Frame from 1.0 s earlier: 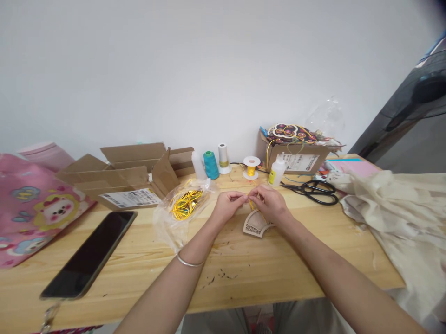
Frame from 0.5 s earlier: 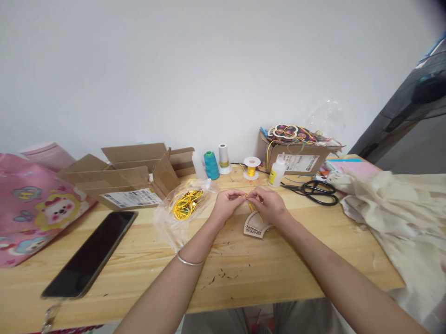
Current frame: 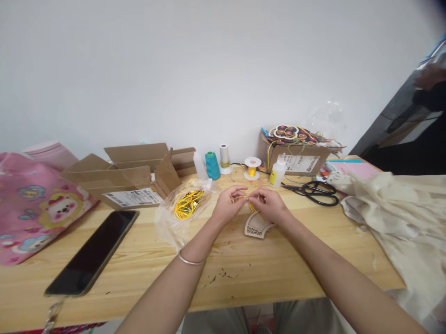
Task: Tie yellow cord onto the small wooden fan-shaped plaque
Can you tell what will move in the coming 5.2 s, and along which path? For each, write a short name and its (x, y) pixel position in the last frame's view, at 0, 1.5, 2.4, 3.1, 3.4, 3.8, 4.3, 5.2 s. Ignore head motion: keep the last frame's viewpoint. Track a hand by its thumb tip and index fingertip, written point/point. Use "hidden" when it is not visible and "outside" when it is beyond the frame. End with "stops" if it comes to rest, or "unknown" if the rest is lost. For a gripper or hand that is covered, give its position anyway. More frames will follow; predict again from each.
left hand: (248, 198)/(248, 189) (249, 200)/(249, 191) (250, 200)/(250, 192) (249, 199)/(250, 194) (247, 199)/(248, 198) (246, 199)/(246, 199) (250, 201)/(249, 198) (249, 202)/(247, 202)

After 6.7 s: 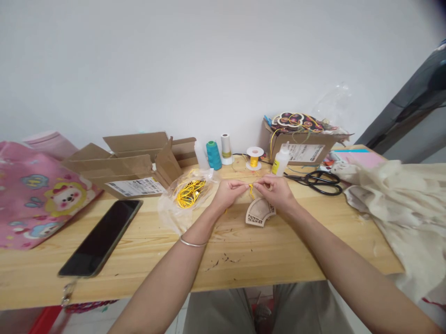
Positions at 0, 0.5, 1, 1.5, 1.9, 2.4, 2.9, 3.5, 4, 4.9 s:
right hand: (256, 184)/(254, 187) (254, 185)/(252, 187) (255, 186)/(252, 189) (255, 186)/(255, 190) (267, 170)/(257, 181) (258, 180)/(258, 187) (259, 180)/(260, 187) (263, 177)/(259, 183) (252, 189)/(249, 186) (252, 189)/(250, 186)

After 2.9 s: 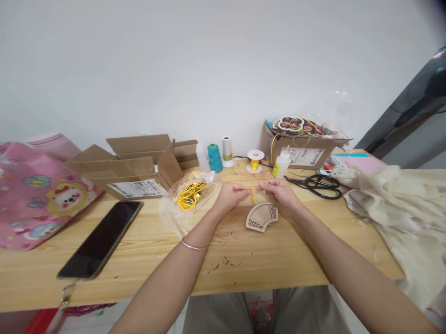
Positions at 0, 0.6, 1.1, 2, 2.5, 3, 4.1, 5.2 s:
left hand: (252, 192)/(252, 190) (253, 192)/(253, 191) (252, 191)/(253, 192) (252, 189)/(251, 193) (251, 189)/(250, 188) (251, 189)/(249, 187) (250, 190)/(250, 183) (243, 192)/(250, 187)
right hand: (260, 183)/(260, 189) (264, 180)/(260, 186) (253, 192)/(250, 189) (253, 192)/(251, 189) (253, 190)/(252, 189) (253, 191)/(251, 188) (261, 191)/(262, 190) (258, 185)/(257, 189)

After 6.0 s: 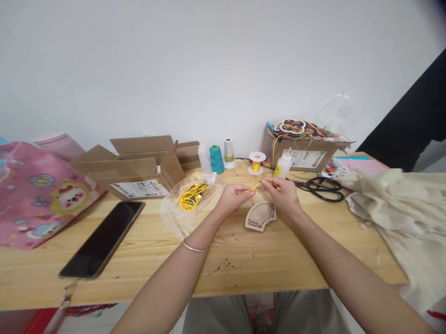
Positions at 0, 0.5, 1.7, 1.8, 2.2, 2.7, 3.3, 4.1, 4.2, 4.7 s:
right hand: (263, 182)/(260, 184) (267, 181)/(263, 182) (260, 188)/(256, 189) stops

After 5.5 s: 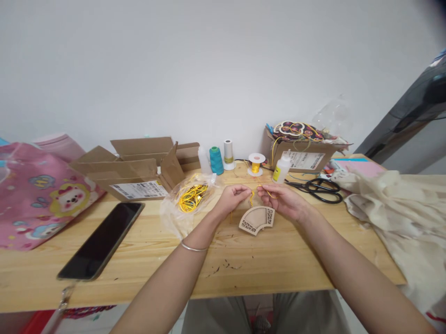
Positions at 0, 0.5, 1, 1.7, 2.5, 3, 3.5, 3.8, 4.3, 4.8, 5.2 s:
right hand: (263, 188)/(259, 188) (265, 186)/(262, 189) (266, 184)/(266, 189) (266, 181)/(257, 185) (264, 184)/(262, 188) (264, 185)/(264, 188) (254, 194)/(251, 192) stops

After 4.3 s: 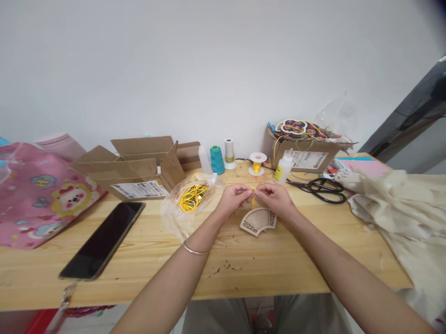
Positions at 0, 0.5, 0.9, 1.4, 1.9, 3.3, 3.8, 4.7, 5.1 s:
left hand: (253, 191)/(254, 192) (254, 192)/(251, 191) (255, 195)/(252, 188) (252, 194)/(250, 187) (254, 194)/(251, 187) (254, 193)/(250, 183) (254, 195)/(251, 184) (255, 195)/(255, 191) (254, 195)/(255, 192)

